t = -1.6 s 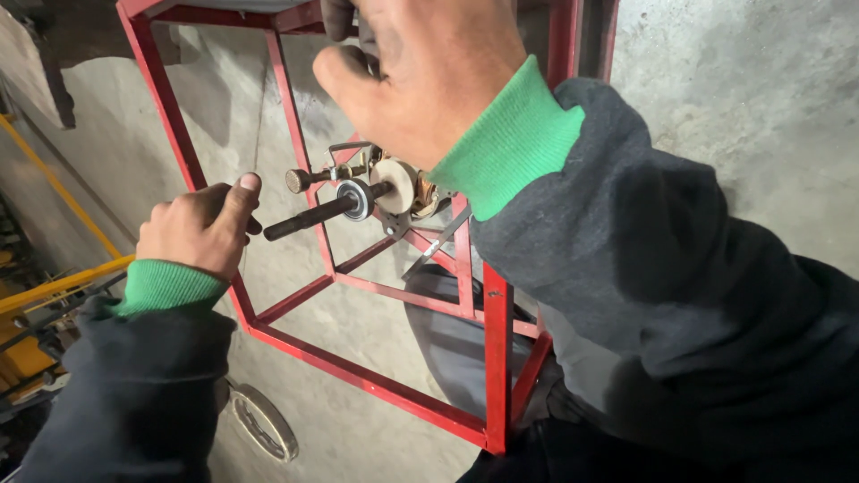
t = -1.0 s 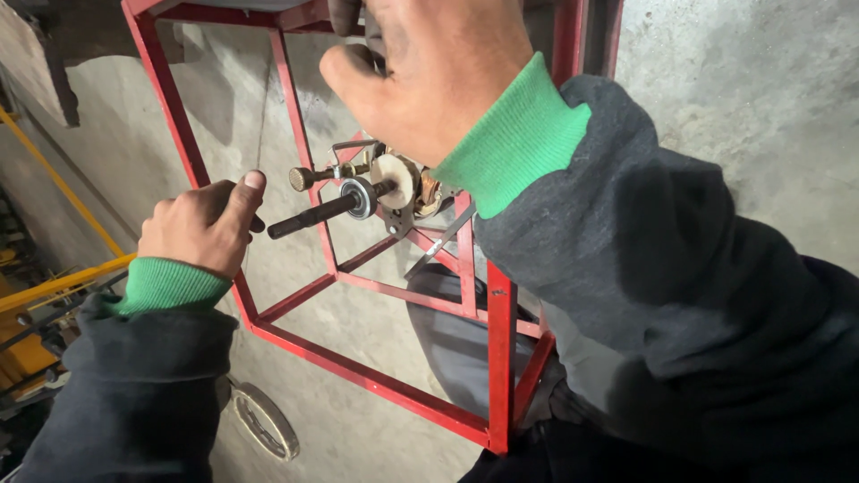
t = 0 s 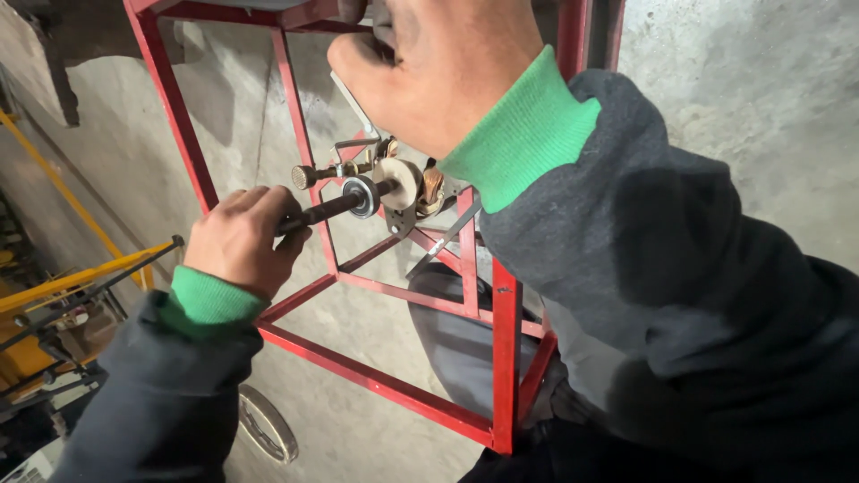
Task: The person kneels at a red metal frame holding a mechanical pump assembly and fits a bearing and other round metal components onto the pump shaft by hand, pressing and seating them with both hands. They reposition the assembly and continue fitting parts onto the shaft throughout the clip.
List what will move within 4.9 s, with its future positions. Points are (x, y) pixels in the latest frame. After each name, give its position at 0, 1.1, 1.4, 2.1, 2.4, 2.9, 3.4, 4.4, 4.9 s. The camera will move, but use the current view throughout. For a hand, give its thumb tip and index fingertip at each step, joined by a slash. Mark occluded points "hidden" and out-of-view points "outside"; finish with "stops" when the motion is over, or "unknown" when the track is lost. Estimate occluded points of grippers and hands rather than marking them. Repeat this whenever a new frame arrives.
dark metal shaft with bearing and round disc: (353, 200) (353, 196) (349, 207) (358, 198) (362, 201) (368, 203) (365, 205) (374, 205) (344, 204)
left hand: (303, 229)/(290, 217) (307, 218)/(287, 218) (312, 220)/(278, 241) (310, 215)/(282, 230) (312, 218)/(283, 231) (314, 222)/(286, 230) (305, 234)/(295, 221) (354, 209)/(391, 191) (350, 208)/(375, 194)
right hand: (348, 43)/(372, 7) (388, 14)/(415, 21) (509, 122)/(493, 119) (401, 167)/(390, 186) (404, 163)/(389, 184) (407, 163)/(388, 185) (403, 166)/(393, 187) (409, 196)/(396, 188) (375, 195)/(367, 188)

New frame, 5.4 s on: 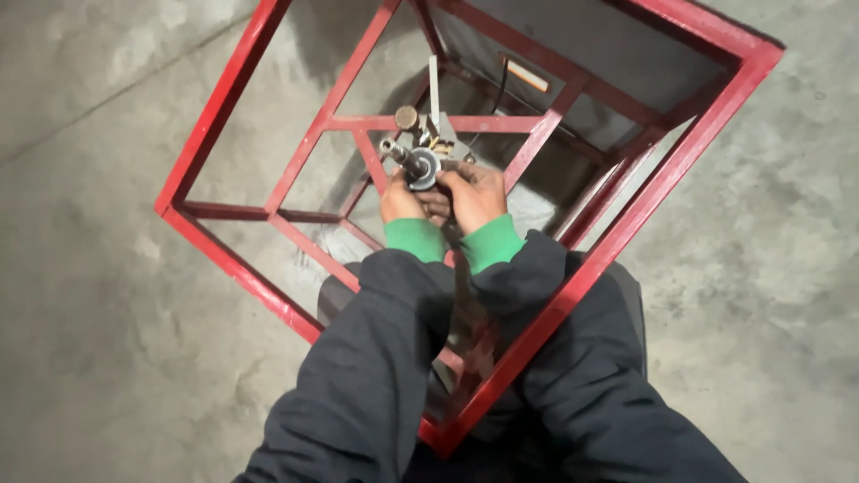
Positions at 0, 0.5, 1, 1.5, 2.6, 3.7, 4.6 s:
left hand: (398, 174)/(422, 174) (372, 104)/(340, 152) (391, 170)/(363, 152) (385, 162)/(366, 149) (390, 161)/(365, 152) (399, 159)/(363, 156) (400, 165)/(363, 159)
right hand: (445, 177)/(434, 172) (481, 159)/(459, 155) (507, 149)/(482, 145) (471, 156)/(428, 155) (433, 187)/(422, 168) (434, 193)/(424, 168) (435, 183)/(425, 168)

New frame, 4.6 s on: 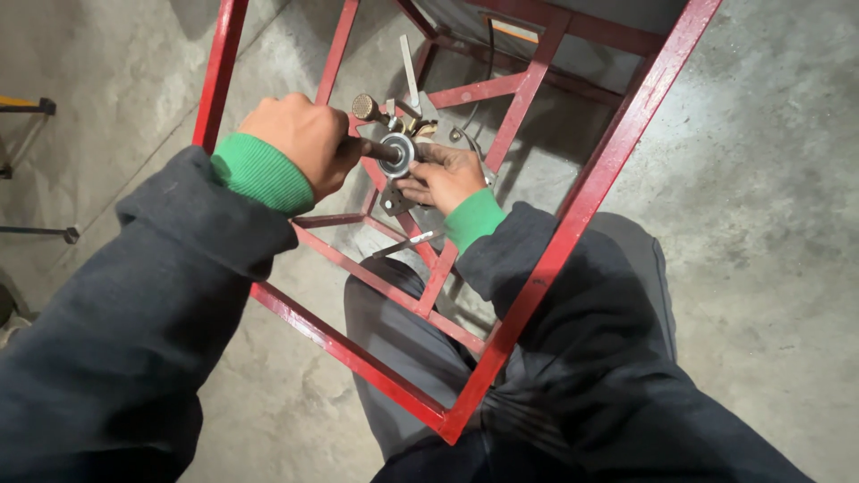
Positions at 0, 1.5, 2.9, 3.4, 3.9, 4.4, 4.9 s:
left hand: (361, 150)/(324, 149) (364, 151)/(337, 139) (372, 147)/(338, 156) (353, 140)/(383, 152) (378, 124)/(411, 133) (380, 131)/(418, 139) (382, 123)/(416, 147)
right hand: (415, 163)/(405, 148) (416, 169)/(404, 146) (420, 161)/(406, 144) (424, 146)/(408, 138) (432, 138)/(420, 139) (424, 137)/(421, 144) (416, 128)/(411, 149)

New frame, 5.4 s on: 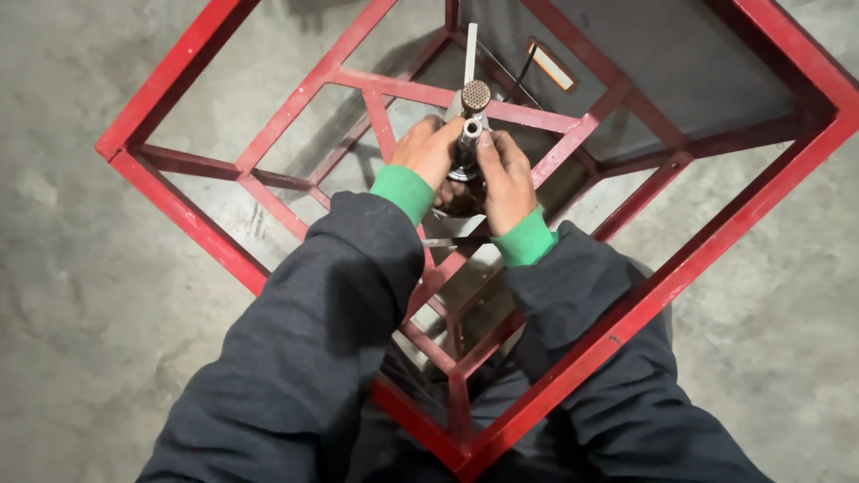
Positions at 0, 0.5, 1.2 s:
right hand: (488, 135)/(468, 147) (491, 133)/(473, 143) (506, 145)/(486, 152)

